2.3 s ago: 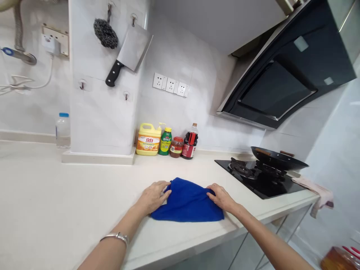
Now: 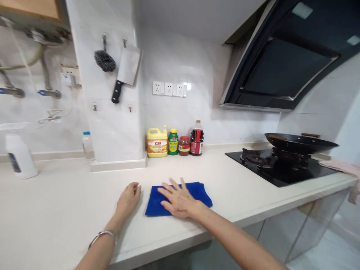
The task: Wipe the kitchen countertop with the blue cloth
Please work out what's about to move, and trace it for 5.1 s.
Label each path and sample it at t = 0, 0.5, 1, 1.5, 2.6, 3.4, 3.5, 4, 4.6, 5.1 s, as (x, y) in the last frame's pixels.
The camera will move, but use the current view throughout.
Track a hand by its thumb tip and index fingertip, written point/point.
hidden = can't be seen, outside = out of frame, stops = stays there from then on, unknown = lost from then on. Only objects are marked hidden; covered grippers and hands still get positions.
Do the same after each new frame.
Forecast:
blue cloth: (178, 199) (215, 187) (260, 183) (228, 171) (173, 206) (176, 208) (168, 202) (158, 192) (194, 223) (250, 197)
left hand: (139, 187)/(138, 187) (142, 187)/(143, 186) (147, 188)/(147, 190) (146, 192)/(148, 194) (129, 183)/(134, 180) (133, 188)/(136, 188) (134, 189)/(137, 188) (127, 182)/(128, 184) (126, 189)/(130, 189) (129, 188)/(132, 189)
right hand: (162, 206)/(158, 193) (199, 186)/(196, 179) (240, 174)/(240, 170) (214, 164)/(217, 162) (155, 219)/(149, 206) (164, 224)/(153, 213) (152, 216)/(144, 205) (138, 199)/(138, 189) (181, 241)/(168, 223) (233, 198)/(227, 191)

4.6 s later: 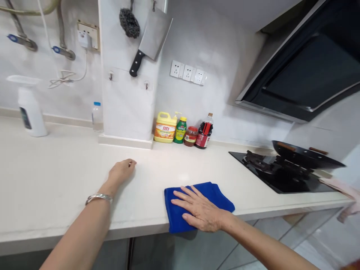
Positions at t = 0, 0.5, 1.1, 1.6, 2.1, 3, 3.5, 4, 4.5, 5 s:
blue cloth: (197, 205) (251, 194) (249, 179) (199, 163) (173, 169) (174, 187) (178, 185) (163, 174) (159, 165) (160, 157)
left hand: (132, 163)/(135, 164) (135, 163)/(137, 165) (142, 163)/(143, 165) (143, 163)/(144, 164) (140, 158)/(141, 158) (138, 162)/(141, 163) (139, 163)/(141, 162) (139, 162)/(141, 162) (139, 163)/(141, 164) (137, 168)/(140, 167)
right hand: (183, 219)/(172, 202) (234, 192)/(227, 184) (233, 167)/(236, 166) (185, 156)/(188, 153) (158, 172)/(154, 165) (175, 192)/(168, 189) (163, 179)/(170, 168) (149, 172)/(154, 162) (147, 160)/(156, 153) (149, 153)/(156, 148)

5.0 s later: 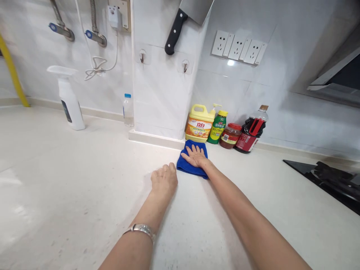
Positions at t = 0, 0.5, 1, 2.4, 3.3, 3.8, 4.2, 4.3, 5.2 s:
blue cloth: (193, 158) (195, 159) (215, 196) (350, 232) (275, 185) (249, 169) (209, 166) (206, 171) (250, 223)
left hand: (170, 174)/(172, 171) (166, 170)/(168, 168) (168, 167)/(169, 165) (167, 165)/(166, 164) (170, 162)/(167, 162) (172, 167)/(171, 164) (171, 167)/(172, 164) (171, 166)/(172, 164) (170, 169)/(172, 167)
right hand: (181, 153)/(187, 146) (184, 155)/(188, 148) (196, 194)/(198, 174) (326, 218)/(310, 201) unknown

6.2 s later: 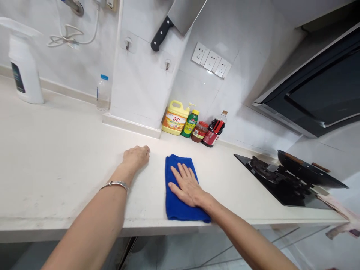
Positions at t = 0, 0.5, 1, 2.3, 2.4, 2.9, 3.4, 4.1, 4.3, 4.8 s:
blue cloth: (184, 187) (149, 162) (155, 163) (252, 191) (249, 192) (196, 179) (154, 177) (151, 172) (146, 179) (42, 175)
left hand: (146, 152)/(148, 151) (143, 145)/(142, 146) (141, 143)/(140, 143) (140, 146)/(137, 147) (140, 146)/(138, 147) (154, 153)/(153, 154) (157, 151)/(157, 151) (173, 171)/(171, 160) (168, 177)/(166, 164) (80, 165)/(85, 151)
right hand: (167, 185)/(171, 168) (130, 166)/(141, 146) (141, 161)/(145, 149) (241, 184)/(241, 176) (238, 184)/(239, 176) (186, 171)/(191, 162) (147, 166)/(152, 153) (189, 165)/(183, 160) (189, 167)/(182, 164) (187, 171)/(181, 167)

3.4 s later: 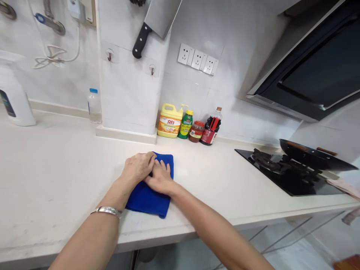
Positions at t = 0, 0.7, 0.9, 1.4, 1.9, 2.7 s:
blue cloth: (152, 184) (148, 180) (144, 188) (36, 199) (43, 174) (95, 192)
left hand: (152, 158)/(153, 158) (171, 176)/(168, 165) (166, 183)/(163, 170) (74, 182)/(80, 168) (80, 161)/(75, 152) (126, 183)/(116, 168)
right hand: (144, 174)/(148, 160) (188, 168)/(181, 163) (188, 170)/(180, 168) (187, 174)/(180, 170) (183, 174)/(177, 171) (180, 175)/(176, 174)

